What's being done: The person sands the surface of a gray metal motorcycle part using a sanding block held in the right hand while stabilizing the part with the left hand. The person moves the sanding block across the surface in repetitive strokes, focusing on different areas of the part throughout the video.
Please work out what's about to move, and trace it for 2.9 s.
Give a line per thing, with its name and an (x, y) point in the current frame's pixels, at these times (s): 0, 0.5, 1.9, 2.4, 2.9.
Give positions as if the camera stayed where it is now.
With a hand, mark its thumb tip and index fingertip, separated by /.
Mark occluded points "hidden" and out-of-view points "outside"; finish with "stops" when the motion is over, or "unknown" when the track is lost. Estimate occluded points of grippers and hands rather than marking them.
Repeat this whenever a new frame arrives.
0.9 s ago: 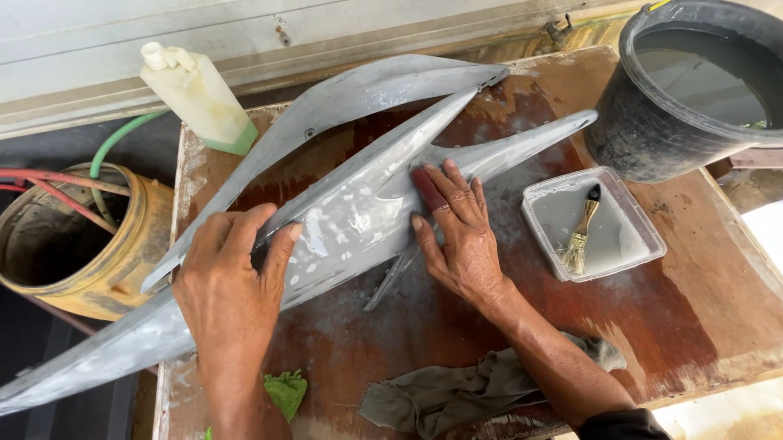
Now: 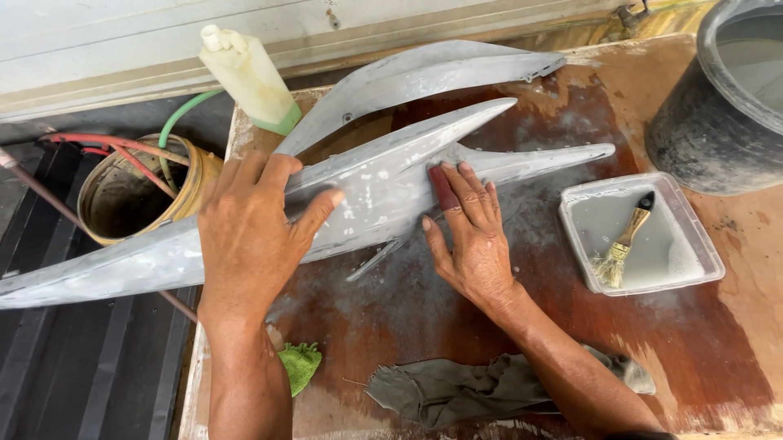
long gray forked motorcycle panel: (336, 215) (370, 206) (318, 222) (315, 226) (308, 227)
dark red sanding block: (443, 188) (436, 192) (426, 194) (441, 191) (456, 204)
left hand: (338, 196)/(298, 174) (407, 185)/(367, 140) (397, 192)/(382, 145) (394, 193)/(389, 153) (390, 198)/(393, 159)
right hand: (427, 222)/(435, 177) (425, 226)/(434, 180) (415, 222)/(420, 185) (423, 218)/(437, 183) (437, 231)/(447, 219)

